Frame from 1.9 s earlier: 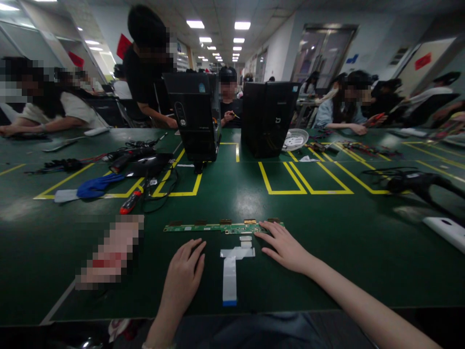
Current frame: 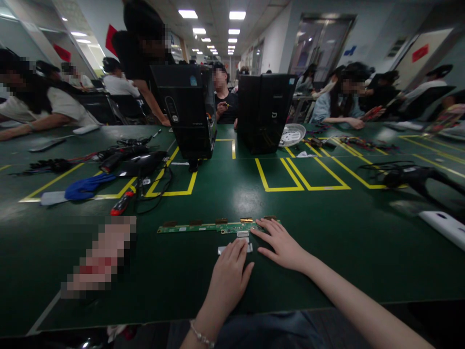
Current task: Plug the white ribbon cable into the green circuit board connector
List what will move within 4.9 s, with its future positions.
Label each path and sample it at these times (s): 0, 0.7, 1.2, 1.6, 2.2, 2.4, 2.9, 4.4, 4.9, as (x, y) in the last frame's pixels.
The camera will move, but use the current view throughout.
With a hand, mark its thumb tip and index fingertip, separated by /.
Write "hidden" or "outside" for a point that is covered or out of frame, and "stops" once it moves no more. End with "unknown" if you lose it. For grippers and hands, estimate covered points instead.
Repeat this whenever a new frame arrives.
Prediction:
long green circuit board: (219, 227) (220, 225) (219, 226) (219, 227) (217, 226) (217, 226) (217, 226) (311, 214) (358, 208)
white ribbon cable with blue tip: (227, 254) (230, 265) (230, 265) (230, 264) (229, 263) (229, 263) (229, 263) (301, 229) (345, 214)
left hand: (251, 262)/(250, 244) (245, 261)/(251, 245) (243, 260)/(250, 245) (235, 252)/(242, 236) (197, 257)/(201, 244) stops
right hand: (259, 249)/(251, 230) (259, 250)/(250, 230) (259, 250)/(250, 230) (259, 249)/(251, 230) (254, 253)/(243, 238) (252, 257)/(240, 237) (253, 259)/(242, 239) (324, 250)/(322, 230) (364, 232)/(368, 223)

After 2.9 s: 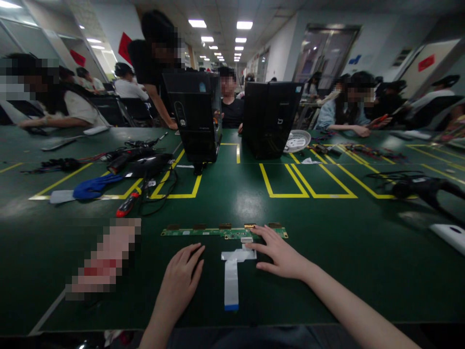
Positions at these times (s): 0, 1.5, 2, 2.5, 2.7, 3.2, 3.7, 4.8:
long green circuit board: (224, 232) (319, 224) (367, 219) (395, 218) (395, 217) (393, 217) (395, 219) (403, 226)
white ribbon cable with blue tip: (232, 270) (306, 237) (352, 223) (378, 220) (378, 220) (376, 220) (380, 224) (374, 235)
right hand: (257, 267)/(246, 245) (330, 260)/(328, 239) (372, 244)/(376, 234) (397, 238)/(405, 234) (399, 238)/(406, 233) (398, 238)/(406, 235) (400, 238)/(411, 241) (381, 243)/(375, 238)

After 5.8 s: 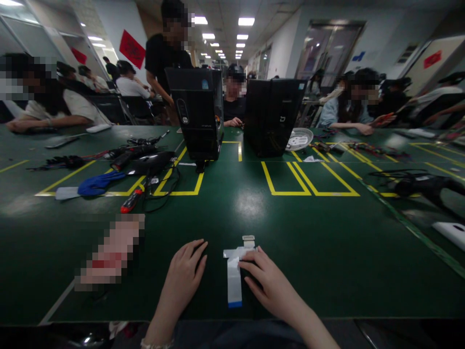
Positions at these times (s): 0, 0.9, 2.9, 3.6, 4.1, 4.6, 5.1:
long green circuit board: (406, 223) (406, 223) (363, 231) (258, 217) (237, 224) (237, 224) (232, 225)
white ribbon cable with blue tip: (235, 269) (217, 271) stops
right hand: (250, 279)/(236, 265) (290, 251)/(278, 241) (398, 258)/(395, 245) (288, 237)/(287, 220) (294, 228)/(288, 215) (279, 243)/(273, 226) (265, 243)/(259, 227)

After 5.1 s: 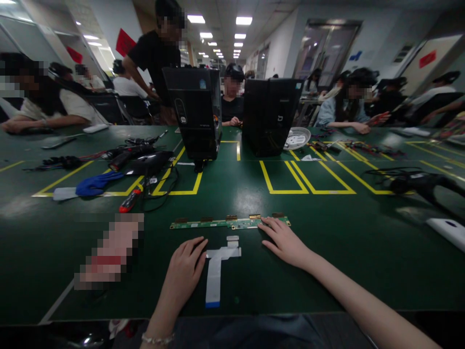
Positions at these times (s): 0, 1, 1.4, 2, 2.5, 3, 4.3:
long green circuit board: (230, 223) (220, 228) stops
white ribbon cable with blue tip: (216, 268) (225, 257) (224, 255) (224, 254) (224, 254) (224, 254) (227, 263)
left hand: (204, 252)/(208, 240) (250, 267)/(251, 249) (251, 265)/(249, 246) (250, 262)/(250, 245) unknown
right hand: (264, 241)/(258, 225) (257, 248)/(250, 232) (258, 248)/(250, 233) (258, 248)/(250, 233) (258, 249)/(250, 233) (258, 249)/(250, 233) (257, 248)/(248, 237)

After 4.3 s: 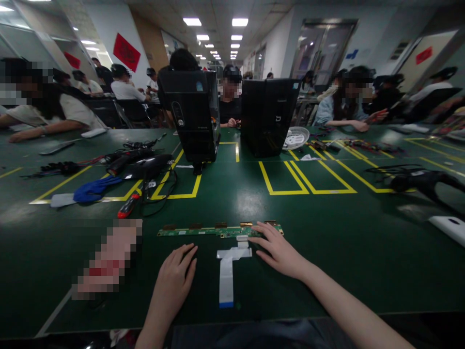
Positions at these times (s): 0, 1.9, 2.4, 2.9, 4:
long green circuit board: (220, 231) (386, 213) (387, 211) (389, 211) (400, 219)
white ribbon cable with blue tip: (227, 268) (370, 217) (372, 216) (373, 217) (285, 243)
right hand: (258, 252)/(248, 240) (390, 233)/(396, 228) (394, 231)/(398, 227) (394, 231)/(398, 229) (298, 251)/(290, 237)

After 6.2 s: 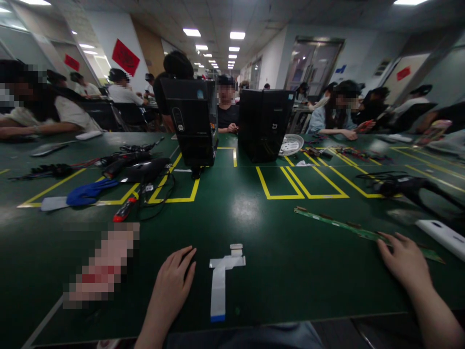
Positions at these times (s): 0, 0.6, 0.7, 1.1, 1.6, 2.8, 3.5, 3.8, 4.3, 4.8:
long green circuit board: (360, 231) (324, 223) (304, 220) (240, 226) (220, 235) hidden (223, 233) stops
white ribbon cable with blue tip: (220, 278) (220, 278) (220, 278) (220, 278) (220, 278) (223, 265) (226, 262) stops
left hand: (193, 263)/(197, 250) (194, 263)/(196, 250) (194, 263)/(196, 250) (193, 262)/(196, 249) (193, 262)/(196, 249) (248, 274)/(248, 256) (251, 270)/(251, 250) (252, 269)/(250, 250) unknown
right hand: (380, 238)/(380, 235) (339, 234)/(346, 225) (320, 232)/(325, 221) (257, 242)/(262, 224) (237, 257)/(244, 232) unknown

